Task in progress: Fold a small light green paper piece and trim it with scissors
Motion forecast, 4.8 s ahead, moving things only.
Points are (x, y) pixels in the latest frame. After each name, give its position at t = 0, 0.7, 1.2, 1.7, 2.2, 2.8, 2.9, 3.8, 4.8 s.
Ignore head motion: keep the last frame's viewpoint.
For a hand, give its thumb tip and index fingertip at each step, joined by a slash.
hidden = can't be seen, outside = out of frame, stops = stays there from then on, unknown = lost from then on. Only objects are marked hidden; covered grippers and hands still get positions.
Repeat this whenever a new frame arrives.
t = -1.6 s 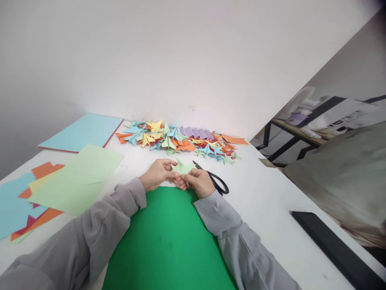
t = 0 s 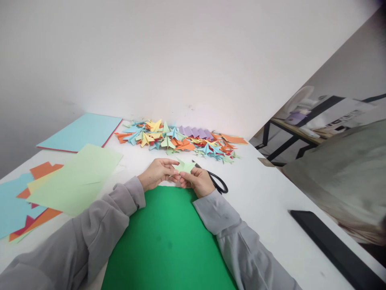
left hand: (180, 172)/(180, 164) (178, 166)/(178, 161) (181, 167)/(177, 165) (181, 169)/(180, 167) (184, 175)/(182, 172) (184, 174)/(182, 172) (184, 174)/(182, 172) (183, 174)/(180, 173) (180, 170)/(174, 166)
right hand: (179, 173)/(182, 176) (179, 172)/(188, 179) (183, 165)/(185, 176) (185, 164)/(184, 173) (183, 168)/(185, 172) (184, 167)/(186, 170) (183, 169)/(184, 171) stops

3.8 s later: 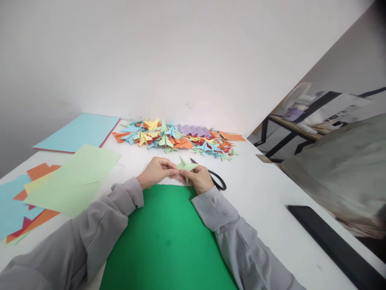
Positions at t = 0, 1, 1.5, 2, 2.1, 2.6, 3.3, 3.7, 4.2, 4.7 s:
left hand: (181, 173)/(178, 171) (178, 169)/(172, 165) (178, 168)/(172, 164) (179, 168)/(172, 164) (179, 167)/(172, 164) (179, 167)/(172, 167) (180, 167)/(172, 168) (179, 167)/(172, 167) (177, 166)/(170, 162) (179, 168)/(170, 162)
right hand: (178, 171)/(180, 172) (180, 168)/(184, 173) (177, 172)/(184, 176) (175, 173)/(183, 177) (176, 172)/(182, 176) (177, 172)/(180, 175) (177, 172)/(181, 175) (178, 172)/(186, 175) (179, 171)/(189, 175) (179, 169)/(184, 174)

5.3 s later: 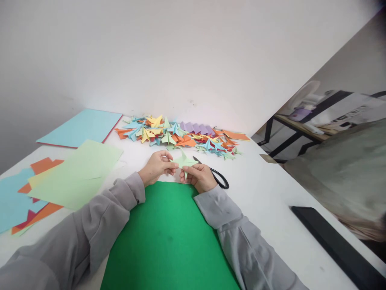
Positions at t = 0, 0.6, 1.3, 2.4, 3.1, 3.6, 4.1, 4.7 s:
left hand: (181, 165)/(172, 159) (180, 166)/(172, 159) (183, 168)/(174, 159) (179, 164)/(179, 158) (177, 160)/(180, 156) (182, 166)/(179, 157) (183, 168)/(177, 155) (182, 168)/(178, 154)

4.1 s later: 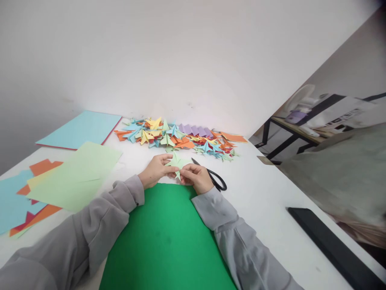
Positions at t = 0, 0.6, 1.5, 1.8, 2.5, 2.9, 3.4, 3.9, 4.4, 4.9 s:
left hand: (181, 170)/(176, 157) (181, 170)/(176, 156) (181, 167)/(177, 164) (178, 159)/(176, 161) (180, 167)/(180, 157) (180, 164)/(181, 162) (181, 165)/(180, 163) (181, 167)/(177, 167) (180, 167)/(173, 164) (179, 166)/(173, 163)

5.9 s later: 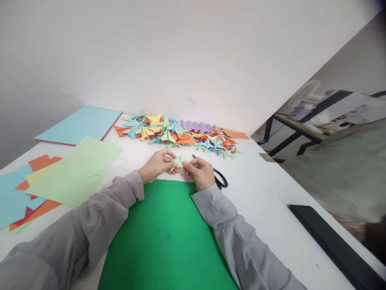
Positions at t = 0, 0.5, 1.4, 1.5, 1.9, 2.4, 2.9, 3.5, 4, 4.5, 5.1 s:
right hand: (182, 161)/(189, 165) (182, 162)/(189, 165) (182, 162)/(189, 166) (182, 162)/(189, 166) (182, 163)/(188, 163) (181, 166)/(187, 162) (181, 165)/(187, 161) (181, 164)/(187, 161) (183, 162)/(187, 161) (179, 163)/(180, 171) (180, 163)/(181, 170)

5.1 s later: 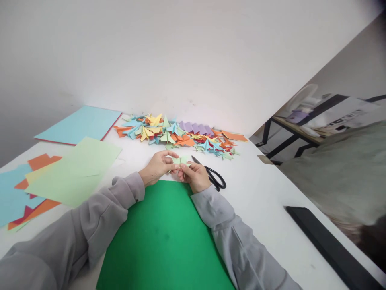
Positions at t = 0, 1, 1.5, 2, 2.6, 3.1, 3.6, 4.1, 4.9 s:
right hand: (180, 164)/(181, 170) (179, 165)/(180, 170) (183, 163)/(183, 170) (180, 164)/(180, 167) (184, 162)/(188, 160) (180, 165)/(182, 162) (178, 166)/(186, 159) (180, 164)/(186, 159) (183, 163)/(186, 162)

